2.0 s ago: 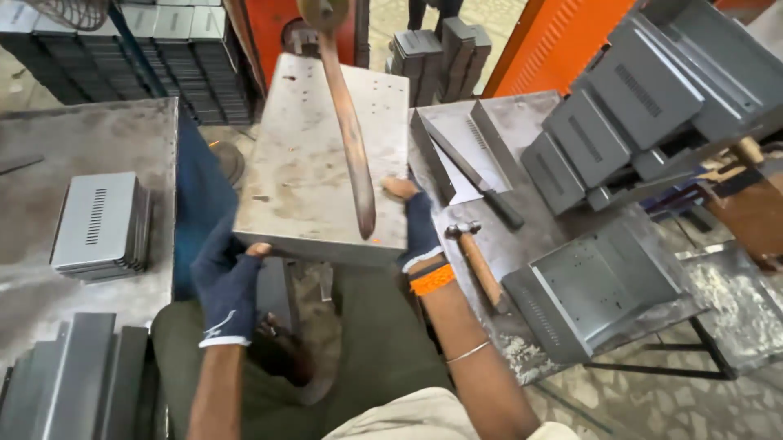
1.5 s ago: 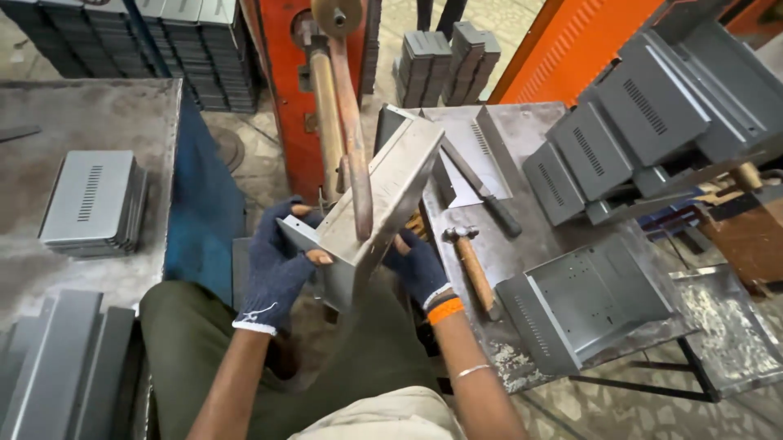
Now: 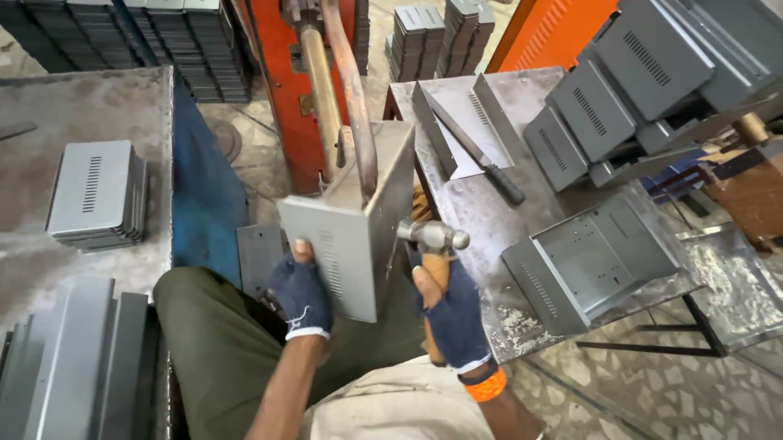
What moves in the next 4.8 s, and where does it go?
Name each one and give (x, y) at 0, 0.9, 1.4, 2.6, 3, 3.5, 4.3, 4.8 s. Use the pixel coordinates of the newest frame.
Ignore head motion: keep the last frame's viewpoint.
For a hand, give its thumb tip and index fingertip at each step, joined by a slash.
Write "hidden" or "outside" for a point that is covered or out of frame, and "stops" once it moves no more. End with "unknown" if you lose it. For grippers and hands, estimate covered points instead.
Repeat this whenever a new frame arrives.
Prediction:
stained sheet-metal enclosure with vented ends: (352, 220) (341, 181) (348, 187) (414, 178) (421, 186) (420, 178) stops
wooden-handled ball-peen hammer: (434, 281) (443, 247) (459, 277) (457, 231) stops
left hand: (299, 246)/(316, 272) (272, 223)/(302, 206) (290, 193)/(320, 209) (348, 209)/(320, 157) (354, 222)/(329, 168) (358, 222)/(330, 171) (359, 221)/(340, 168) (359, 219)/(334, 154)
right hand: (419, 279)/(420, 258) (424, 271)/(432, 244) (444, 260)/(453, 255) (397, 163)/(404, 170) (408, 161)/(418, 167) (392, 151)/(419, 168) (397, 168)/(409, 172) (399, 167)/(411, 174)

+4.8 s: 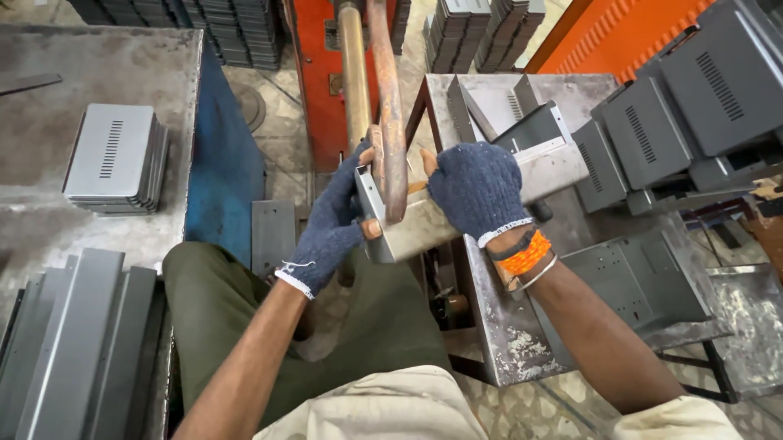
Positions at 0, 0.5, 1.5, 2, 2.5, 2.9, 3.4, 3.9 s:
stained sheet-metal enclosure with vented ends: (465, 187) (467, 188) (459, 177) (462, 184) (356, 270) (414, 269) (301, 237) (266, 157)
left hand: (388, 223)/(370, 146) (379, 197)/(372, 142) (371, 174)/(364, 126) (319, 153)/(369, 150) (283, 247)/(317, 246) (315, 246)/(325, 258) (357, 206)/(329, 237) (338, 145)/(321, 158)
right hand: (436, 167)/(448, 175) (437, 175)/(448, 178) (430, 150)/(439, 158) (433, 165)/(440, 168) (458, 244)/(453, 273) (484, 252)/(476, 242) (426, 261)/(440, 205) (390, 216)/(406, 160)

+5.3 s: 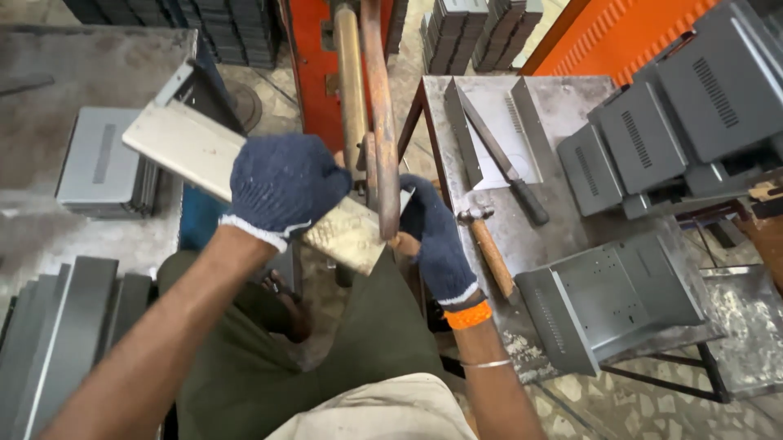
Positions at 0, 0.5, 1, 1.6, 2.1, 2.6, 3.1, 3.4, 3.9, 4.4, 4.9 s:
stained sheet-metal enclosure with vented ends: (263, 177) (264, 175) (272, 163) (268, 203) (270, 307) (301, 302) (315, 305) (323, 315) (441, 367) (638, 291) (613, 297)
wooden-handled ball-peen hammer: (488, 251) (488, 251) (488, 251) (488, 251) (484, 299) (483, 378) (495, 228) (487, 222) (487, 232) stops
left hand: (337, 166)/(323, 173) (343, 162)/(327, 162) (352, 158)/(336, 156) (344, 192)/(325, 195) (321, 252)/(312, 275) (342, 243)/(324, 263) (355, 256)/(347, 282) (363, 256)/(355, 292) (478, 315)/(438, 341) (599, 423)/(611, 383) (561, 388)/(574, 363)
right hand: (382, 234)/(393, 181) (399, 209)/(402, 178) (398, 199)/(399, 167) (435, 197)/(441, 176) (482, 256)/(477, 266) (459, 333)/(458, 350) (480, 245)/(496, 217) (467, 240)/(475, 208) (599, 331)/(514, 291) outside/(755, 351) (625, 343)/(619, 373)

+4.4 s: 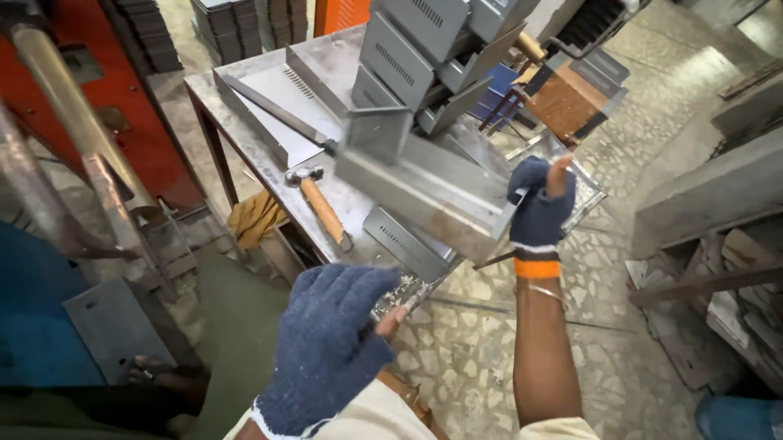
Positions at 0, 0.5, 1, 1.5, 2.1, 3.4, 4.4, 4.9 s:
stained sheet-metal enclosure with vented ends: (422, 189) (429, 202) (442, 196) (380, 223) stops
left hand: (402, 315)/(397, 276) (387, 304)/(388, 277) (376, 305)/(377, 280) (199, 299)/(199, 284) outside outside outside outside
right hand: (569, 161)/(519, 193) (462, 236)/(469, 263) (443, 227)/(454, 249) (224, 322)/(212, 305) (111, 398)/(72, 386) outside/(5, 299) outside/(23, 260) outside

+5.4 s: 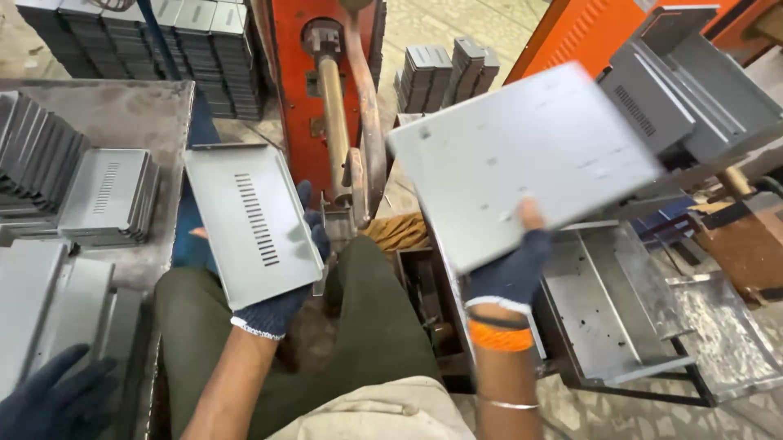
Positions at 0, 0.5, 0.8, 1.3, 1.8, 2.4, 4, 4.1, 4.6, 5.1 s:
grey bent metal base panel with holes: (524, 165) (414, 228) (413, 224) (416, 224) (419, 218) (422, 176) (411, 179) (405, 187) (422, 178) (426, 170)
small grey vented end panel: (254, 222) (283, 269) (302, 283) (321, 288) (328, 261) (340, 220) (361, 264) (369, 266) (405, 268) (407, 263)
left hand: (228, 211)/(289, 180) (269, 262)/(318, 259) (305, 289)/(315, 281) (295, 268)/(323, 284) (303, 233)/(339, 240) (384, 277)/(319, 198) (296, 203)/(281, 174) (303, 214)/(317, 184) (339, 217)/(354, 197) (344, 211)/(355, 194)
right hand: (537, 194)/(533, 188) (414, 279)/(412, 260) (412, 280)/(413, 258) (413, 279)/(410, 263) (413, 275)/(410, 261) (417, 208)/(427, 204) (447, 227)/(438, 221) (450, 231)/(438, 227) (479, 221)/(465, 214) (494, 225)/(469, 217)

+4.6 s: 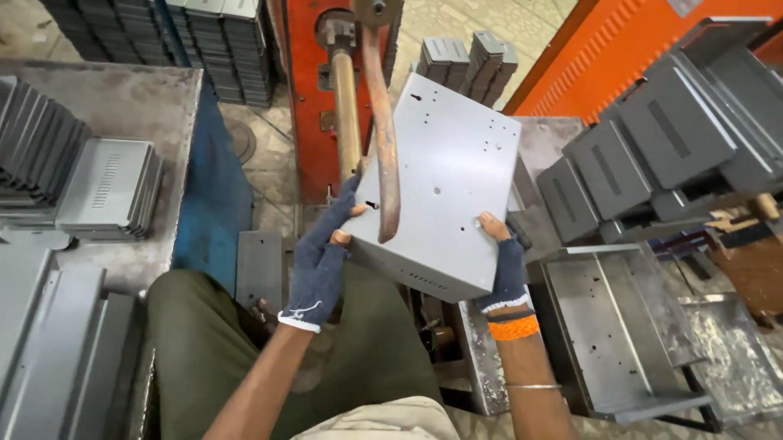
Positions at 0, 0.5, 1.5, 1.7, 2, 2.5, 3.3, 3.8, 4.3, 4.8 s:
grey bent metal base panel with holes: (438, 181) (441, 171) (438, 155) (439, 173) (416, 163) (374, 160) (351, 144) (402, 248) (443, 215) (456, 217)
small grey vented end panel: (414, 275) (416, 270) (434, 256) (438, 270) (414, 258) (359, 257) (319, 246) (345, 263) (357, 238) (363, 244)
left hand: (349, 220)/(366, 200) (355, 215)/(367, 197) (402, 250)/(377, 204) (393, 259)/(360, 205) (364, 258)/(334, 205) (298, 254)/(281, 217) (271, 230)/(256, 204) (359, 217)/(320, 198) (378, 242)/(351, 184) (379, 255)/(357, 194)
right hand: (492, 228)/(478, 219) (507, 232)/(481, 221) (494, 187)/(485, 187) (491, 196)/(484, 193) (476, 188)/(468, 181) (432, 201)/(421, 195) (415, 194)/(408, 172) (442, 239)/(462, 217) (421, 193)/(429, 195) (422, 196)/(435, 202)

